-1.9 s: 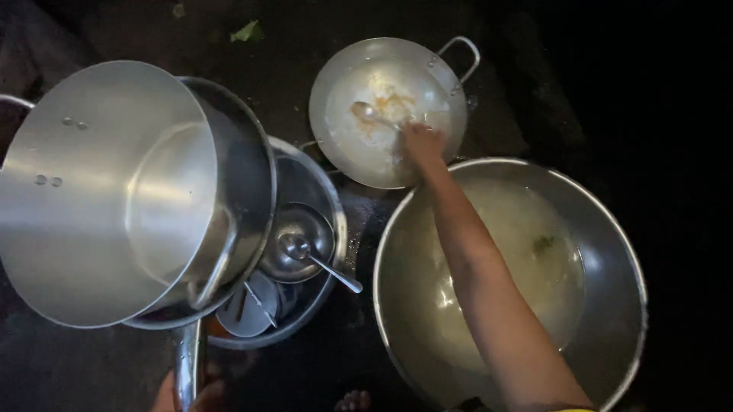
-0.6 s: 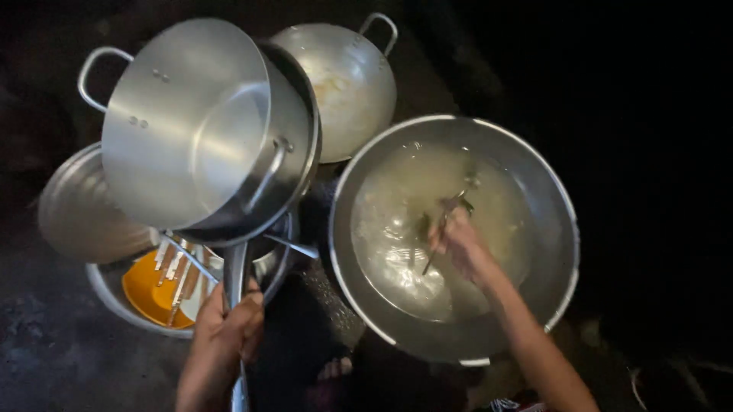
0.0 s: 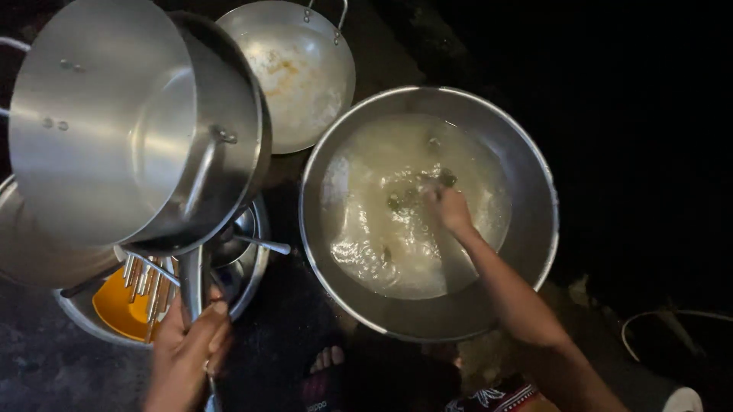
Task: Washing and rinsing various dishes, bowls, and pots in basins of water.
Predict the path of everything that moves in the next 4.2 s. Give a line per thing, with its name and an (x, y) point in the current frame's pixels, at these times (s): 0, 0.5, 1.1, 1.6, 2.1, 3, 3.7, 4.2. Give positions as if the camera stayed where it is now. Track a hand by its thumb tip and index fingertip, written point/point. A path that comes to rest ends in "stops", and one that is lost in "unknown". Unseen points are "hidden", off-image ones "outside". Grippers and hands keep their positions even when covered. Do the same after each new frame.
aluminium two-handled pot: (120, 126) (130, 124) (191, 114) (214, 117) (276, 135) (302, 142) (299, 145) (297, 149)
long-handled steel frying pan: (170, 140) (173, 134) (228, 131) (249, 131) (293, 151) (313, 160) (310, 164) (307, 167)
metal spoon: (439, 197) (424, 237) (433, 251) (413, 219) (428, 252) (429, 254) (416, 226) (401, 194)
left hand: (222, 307)/(220, 297) (224, 299)/(224, 287) (257, 291)/(258, 282) (281, 282)/(278, 277) (322, 275)/(321, 272) (336, 275)/(333, 269) (326, 278)/(325, 269) (327, 281)/(324, 275)
right hand: (424, 201)/(430, 201) (410, 211)/(407, 202) (413, 210)/(406, 213) (400, 214)/(401, 209) (406, 218)/(402, 216) (403, 223)/(400, 218) (430, 225)/(413, 213) (402, 202)/(396, 187)

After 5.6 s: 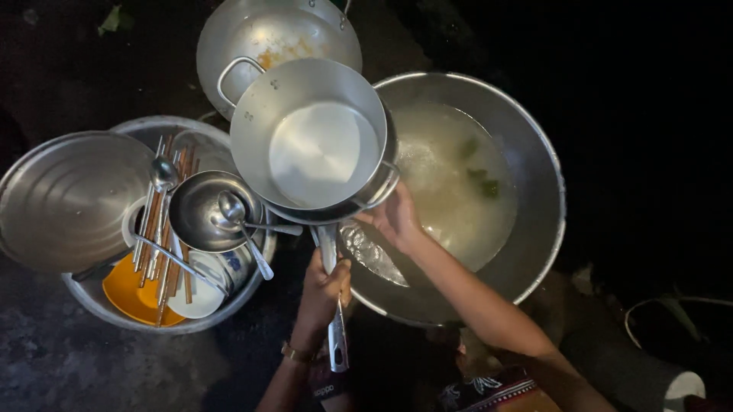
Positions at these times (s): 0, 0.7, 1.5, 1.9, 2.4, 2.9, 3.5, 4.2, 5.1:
aluminium two-handled pot: (310, 136) (317, 136) (404, 113) (409, 113) (429, 112) (375, 51) outside outside outside
long-handled steel frying pan: (317, 151) (320, 151) (400, 138) (393, 135) (410, 109) (359, 59) outside outside (337, 1)
shallow two-handled wok: (278, 48) (278, 48) (278, 48) (278, 48) (278, 48) (235, 41) (245, 78) (258, 76) (258, 81)
left hand: (347, 261)/(343, 256) (352, 264)/(347, 257) (466, 295)/(449, 265) (387, 234)/(391, 229) (303, 140)/(288, 123) (302, 121)/(287, 102) (271, 80)/(242, 58) (256, 67)/(253, 53) (284, 126)/(288, 120)
right hand: (390, 174)/(362, 174) (326, 227)/(313, 232) (435, 205)/(429, 217) (447, 193)/(449, 218) (447, 184)/(449, 201) unknown

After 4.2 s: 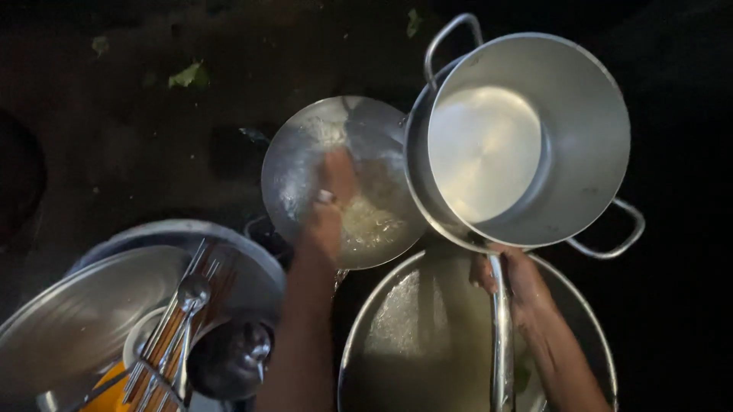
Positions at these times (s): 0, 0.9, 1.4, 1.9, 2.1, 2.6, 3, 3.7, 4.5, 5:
aluminium two-handled pot: (527, 142) (519, 160) (537, 160) (518, 163) (518, 168) (523, 172) (468, 138) (392, 126) (397, 139) (431, 141)
long-handled steel frying pan: (498, 158) (484, 176) (496, 172) (484, 174) (484, 178) (491, 183) (445, 158) (379, 140) (376, 143) (398, 133)
shallow two-handled wok: (347, 183) (342, 184) (345, 176) (349, 160) (353, 156) (375, 123) (364, 117) (377, 140) stops
left hand: (346, 172)/(348, 158) (353, 237)/(357, 229) (357, 248)/(345, 228) (357, 240)/(334, 226) (361, 240)/(314, 228) (348, 190)/(309, 167) (325, 157)/(301, 128) (387, 291)/(378, 281) (380, 294)/(371, 282) (459, 369)/(467, 340)
right hand: (494, 240)/(492, 263) (493, 259)/(490, 283) (506, 266)/(506, 294) (493, 265)/(494, 289) (491, 266)/(492, 286) (496, 268)/(495, 293) (450, 235)/(446, 246) (374, 199)/(365, 210) (504, 395)/(518, 363) outside

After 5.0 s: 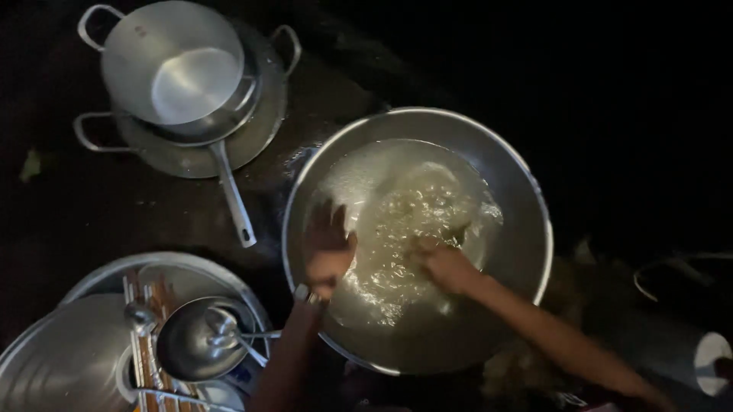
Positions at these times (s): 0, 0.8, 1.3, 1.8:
left hand: (344, 228)/(333, 203) (423, 289)/(413, 278) (398, 356)/(386, 340) (386, 323)/(383, 297)
right hand: (418, 269)/(407, 257) (419, 267)/(402, 237) (392, 216)/(387, 206) (407, 274)/(380, 245)

